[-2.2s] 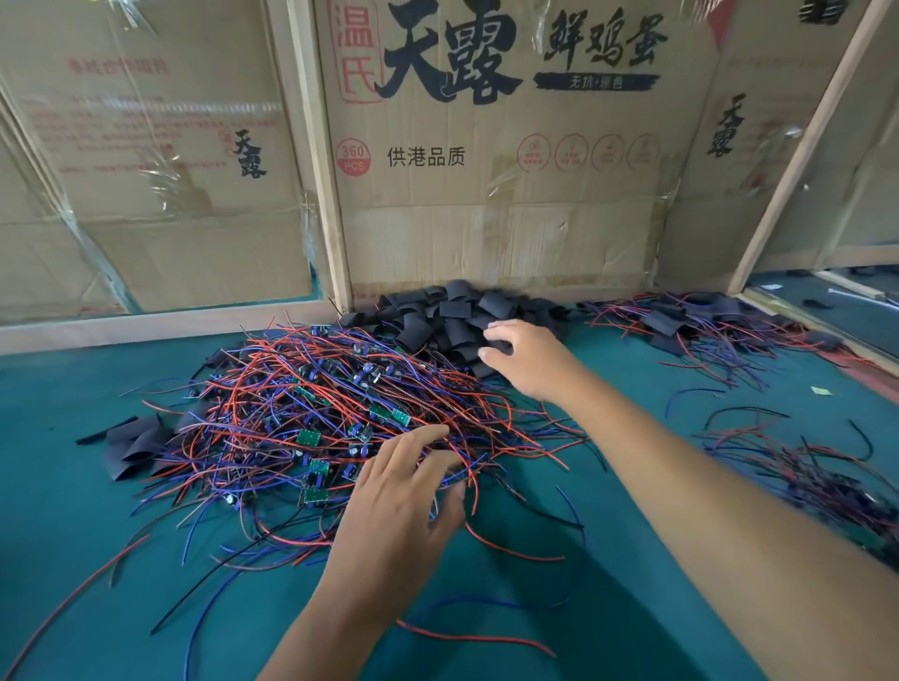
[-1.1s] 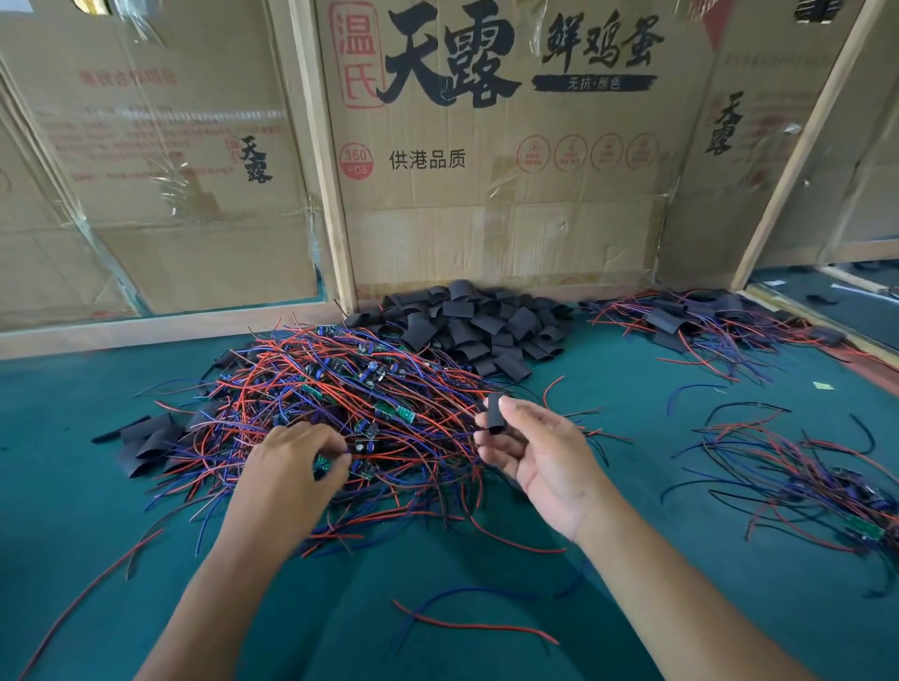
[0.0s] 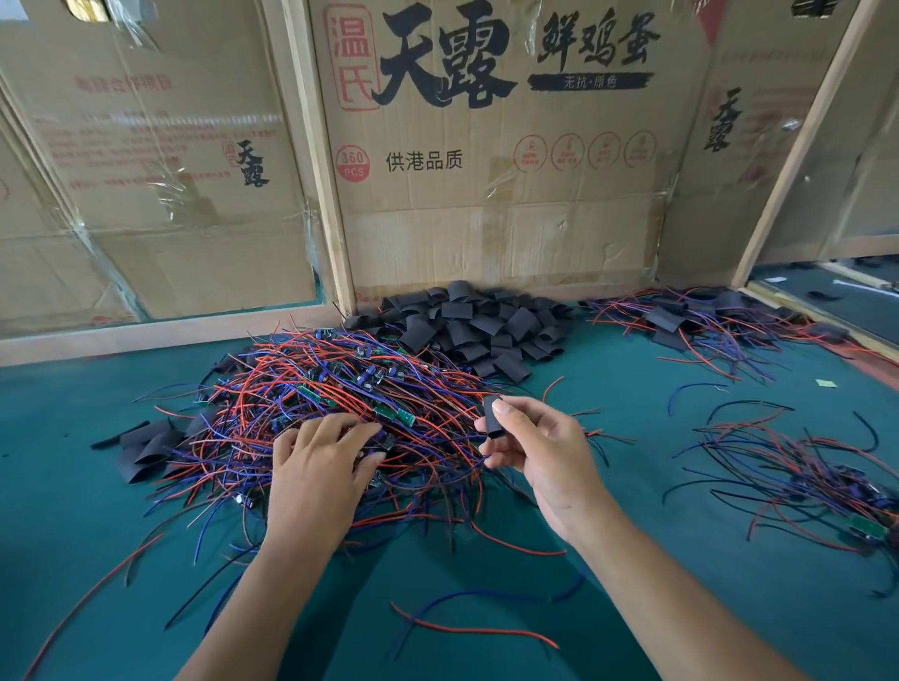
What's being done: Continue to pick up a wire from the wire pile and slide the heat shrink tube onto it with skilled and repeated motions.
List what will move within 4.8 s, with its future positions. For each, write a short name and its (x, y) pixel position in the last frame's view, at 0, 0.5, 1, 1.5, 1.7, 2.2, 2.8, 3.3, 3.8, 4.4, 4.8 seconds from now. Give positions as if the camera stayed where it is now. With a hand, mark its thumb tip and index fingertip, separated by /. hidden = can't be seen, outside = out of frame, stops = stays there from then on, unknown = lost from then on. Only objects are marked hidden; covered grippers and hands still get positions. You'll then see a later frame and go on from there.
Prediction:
black heat shrink tube: (493, 414) (494, 415) (501, 414) (435, 490) (421, 494) (434, 486) (433, 483) (432, 472) (464, 433) (459, 440) (459, 440)
small circuit board with red and blue wires: hidden (352, 430) (322, 397) (291, 396) (284, 396) (268, 388) (280, 390) (376, 412) (430, 437) (436, 440) (438, 441)
left hand: (377, 459)/(372, 435) (380, 448)/(370, 442) (315, 396)/(307, 396) (291, 385)/(295, 380) (284, 381)/(286, 375) (268, 375)/(270, 367) (272, 378)/(283, 372) (368, 406)/(362, 362) (421, 438)/(425, 426) (423, 439)/(424, 436) (417, 437)/(431, 433)
right hand: (494, 405)/(485, 408) (495, 403)/(485, 411) (501, 405)/(494, 405) (434, 495)/(418, 477) (423, 503)/(409, 485) (433, 504)/(413, 473) (439, 503)/(414, 467) (426, 489)/(417, 463) (455, 444)/(453, 415) (450, 455)/(447, 418) (451, 452)/(447, 418)

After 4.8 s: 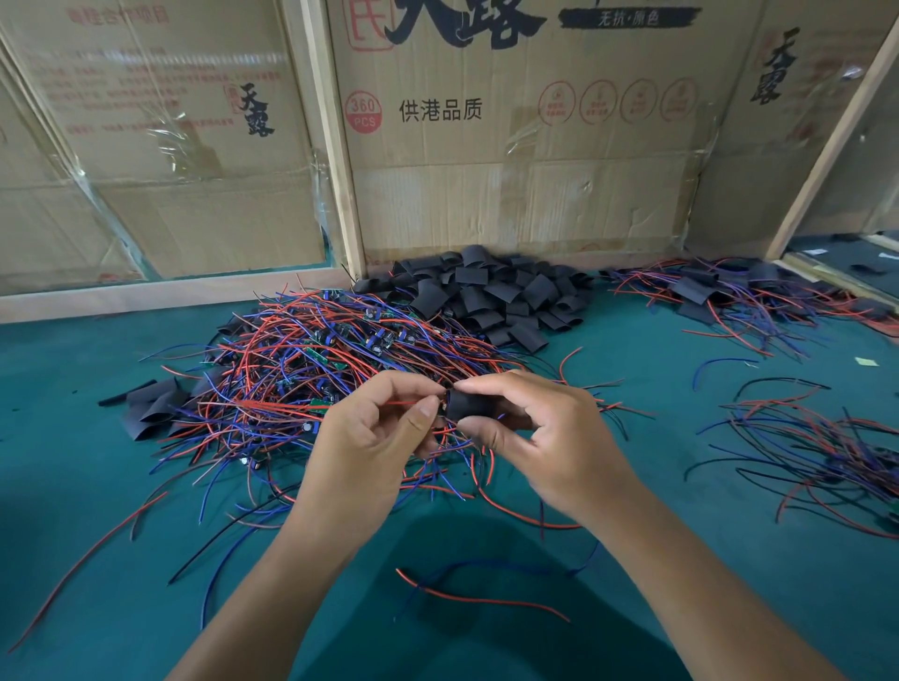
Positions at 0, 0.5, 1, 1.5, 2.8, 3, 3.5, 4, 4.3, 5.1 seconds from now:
black heat shrink tube: (472, 406) (468, 412) (467, 426) (576, 332) hidden hidden hidden hidden hidden hidden
small circuit board with red and blue wires: (449, 406) (453, 411) (462, 425) (570, 331) hidden hidden hidden hidden hidden hidden
black heat shrink tube: hidden hidden hidden hidden hidden (571, 316) (460, 410) (469, 445) (510, 405) (514, 406)
left hand: (427, 401)/(442, 397) (424, 406)/(454, 408) (434, 414)/(456, 425) (470, 434)/(473, 393) (477, 453)/(476, 474) (472, 452)/(472, 473) (462, 431)/(444, 390) (470, 457)/(471, 428) (351, 423)/(355, 435) (375, 416)/(372, 410)
right hand: (464, 418)/(460, 383) (460, 421)/(458, 386) (454, 445)/(462, 414) (566, 341)/(573, 330) (562, 324)/(573, 307) (562, 324)/(580, 304) (479, 404)/(459, 415) (467, 468)/(455, 423) (498, 422)/(495, 386) (503, 419)/(499, 387)

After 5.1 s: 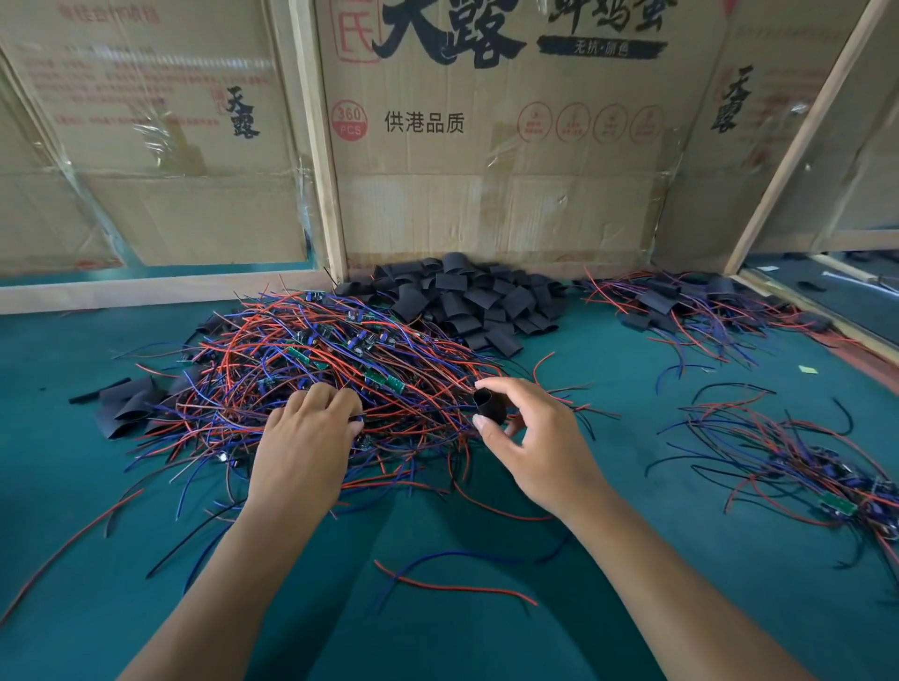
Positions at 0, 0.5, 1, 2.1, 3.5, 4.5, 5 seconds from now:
black heat shrink tube: (490, 406) (508, 388) (508, 387) (493, 391) (454, 425) (455, 430) (454, 433)
small circuit board with red and blue wires: (351, 417) (312, 401) (308, 358) (326, 365) (432, 417) (443, 428) (445, 432)
left hand: (356, 414)/(353, 409) (345, 389)/(354, 393) (287, 347)/(316, 346) (308, 351)/(328, 354) (426, 430)/(424, 422) (426, 437)/(447, 427) (423, 442)/(442, 427)
right hand: (479, 418)/(476, 388) (494, 400)/(496, 369) (496, 399)/(491, 364) (474, 407)/(482, 375) (441, 439)/(443, 395) (441, 439)/(440, 404) (444, 441)/(442, 416)

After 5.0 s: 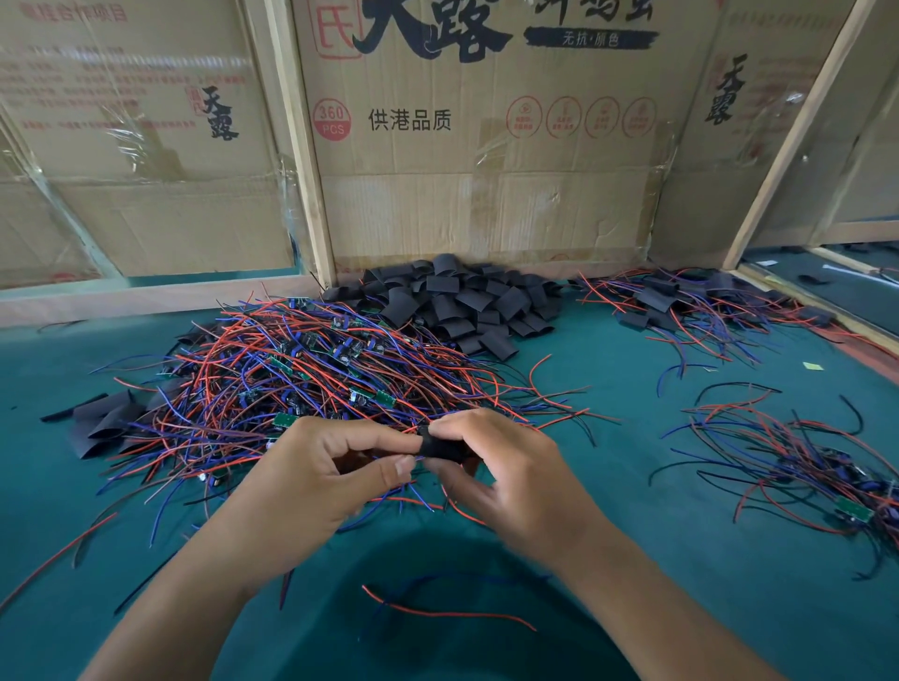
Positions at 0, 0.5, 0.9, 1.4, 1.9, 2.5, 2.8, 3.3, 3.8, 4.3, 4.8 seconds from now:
black heat shrink tube: (444, 447) (465, 440) (609, 280) hidden hidden hidden hidden hidden hidden hidden hidden
small circuit board with red and blue wires: (433, 447) (458, 440) (600, 280) hidden hidden hidden hidden hidden hidden hidden hidden
black heat shrink tube: hidden hidden hidden hidden hidden (426, 391) (405, 439) (420, 425) (464, 401) (493, 382) (512, 371)
small circuit board with red and blue wires: hidden hidden hidden hidden hidden hidden hidden hidden (336, 453) (303, 442) (280, 391)
left hand: (408, 458)/(429, 442) (417, 450)/(449, 439) (375, 408)/(387, 438) (379, 436)/(379, 457) (386, 440)/(384, 469) (417, 440)/(389, 401) (422, 449)/(433, 434) (434, 441)/(433, 401) (357, 454)/(351, 433) (358, 449)/(336, 429) (293, 399)/(308, 367)
right hand: (433, 455)/(431, 428) (460, 446)/(455, 425) (592, 290)/(601, 267) (486, 330)/(497, 335) (442, 337)/(467, 328) (454, 370)/(442, 383) (408, 432)/(399, 416) (412, 426)/(409, 416) (472, 381)/(460, 385) (501, 357)/(487, 362) (502, 389)/(503, 354)

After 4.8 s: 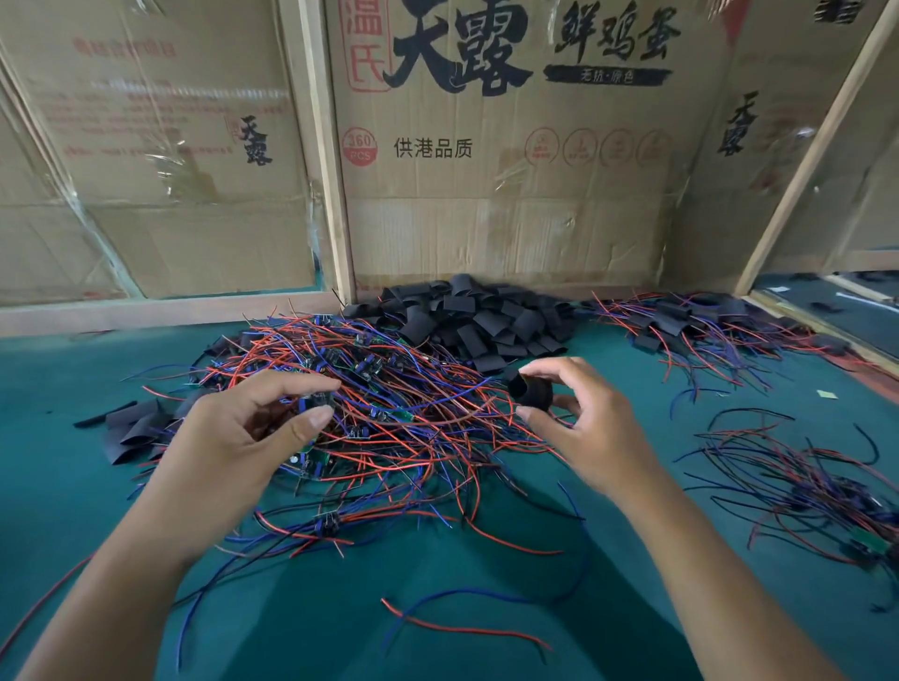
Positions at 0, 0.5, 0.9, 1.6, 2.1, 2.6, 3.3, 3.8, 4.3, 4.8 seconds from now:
black heat shrink tube: (530, 392) (511, 406) (515, 404) (468, 435) (451, 446) (455, 443) (455, 459) (454, 460) stops
small circuit board with red and blue wires: (312, 406) (322, 407) (333, 413) (385, 432) (419, 446) (426, 442) (431, 457) (440, 459) stops
left hand: (324, 414)/(338, 383) (332, 414)/(343, 387) (344, 423)/(356, 400) (398, 448)/(388, 419) (436, 460)/(426, 445) (417, 459)/(422, 445) (405, 458)/(424, 458) (409, 467)/(439, 468) (411, 466)/(439, 456) (409, 456)/(435, 457)
right hand: (520, 409)/(521, 375) (497, 424)/(499, 392) (497, 418)/(506, 385) (457, 452)/(458, 409) (441, 464)/(438, 418) (443, 461)/(443, 413) (445, 465)/(434, 430) (442, 466)/(434, 431) (449, 462)/(443, 447) (451, 458)/(448, 442)

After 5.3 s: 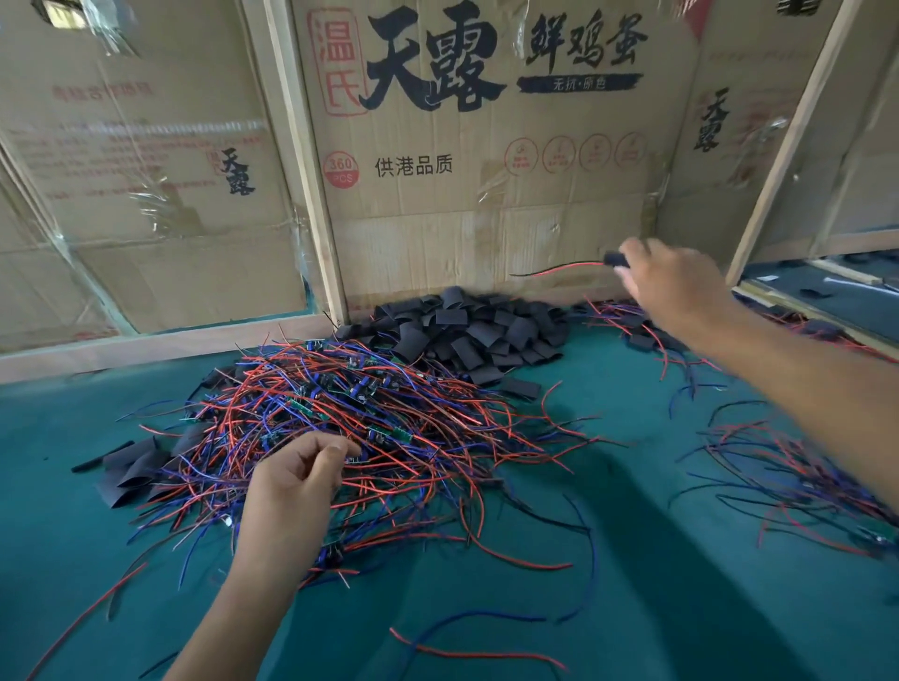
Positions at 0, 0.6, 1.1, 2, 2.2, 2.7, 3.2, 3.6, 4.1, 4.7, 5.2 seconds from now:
black heat shrink tube: hidden (411, 340) (409, 336) (425, 496) (444, 481) (479, 444) (480, 446) (482, 445) (482, 446) (472, 458) (465, 472)
small circuit board with red and blue wires: hidden hidden hidden hidden hidden (305, 462) (308, 470) (307, 470) (275, 461) (219, 391) (240, 392)
left hand: (329, 442)/(356, 456) (349, 451)/(372, 468) (367, 456)/(382, 481) (432, 499)/(421, 500) (438, 498)/(445, 489) (299, 473)/(298, 455) (318, 479)/(306, 457) (313, 471)/(312, 454) (290, 456)/(294, 448) (254, 394)/(232, 370) (273, 396)/(245, 372)
right hand: (630, 269)/(644, 257) (468, 354)/(487, 370) (404, 340)/(415, 355) (433, 486)/(427, 488) (413, 509)/(414, 463) (477, 434)/(469, 439) (476, 433)/(467, 440) (479, 430)/(467, 438) (478, 431)/(466, 438) (460, 451)/(451, 419) (435, 502)/(449, 461)

